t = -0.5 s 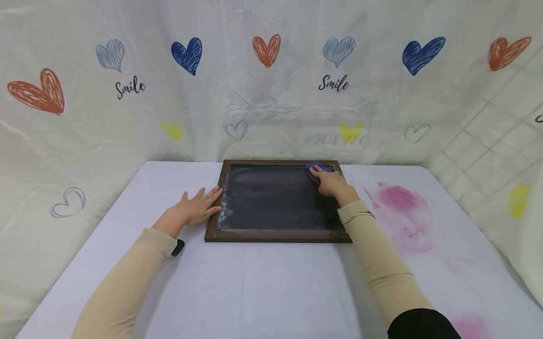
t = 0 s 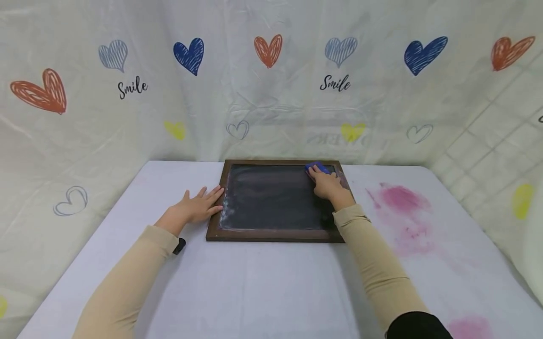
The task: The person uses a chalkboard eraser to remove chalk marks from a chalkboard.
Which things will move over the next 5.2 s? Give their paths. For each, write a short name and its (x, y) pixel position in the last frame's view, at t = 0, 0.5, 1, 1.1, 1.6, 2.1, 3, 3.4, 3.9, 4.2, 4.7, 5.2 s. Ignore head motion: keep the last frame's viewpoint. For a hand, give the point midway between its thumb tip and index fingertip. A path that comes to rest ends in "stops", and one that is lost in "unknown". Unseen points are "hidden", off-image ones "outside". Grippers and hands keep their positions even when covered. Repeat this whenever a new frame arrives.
blue chalkboard eraser: (318, 171) (282, 170) (243, 176) (244, 176) (275, 172) (316, 170) (273, 172) (249, 177) (240, 202) (263, 183) (307, 172) (295, 196)
right hand: (321, 177) (285, 176) (247, 184) (248, 185) (281, 177) (323, 175) (279, 178) (256, 186) (252, 209) (272, 189) (315, 176) (307, 201)

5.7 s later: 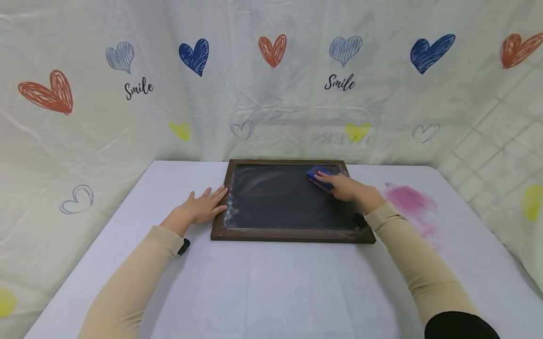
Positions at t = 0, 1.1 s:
blue chalkboard eraser: (322, 178) (369, 171)
right hand: (331, 184) (376, 179)

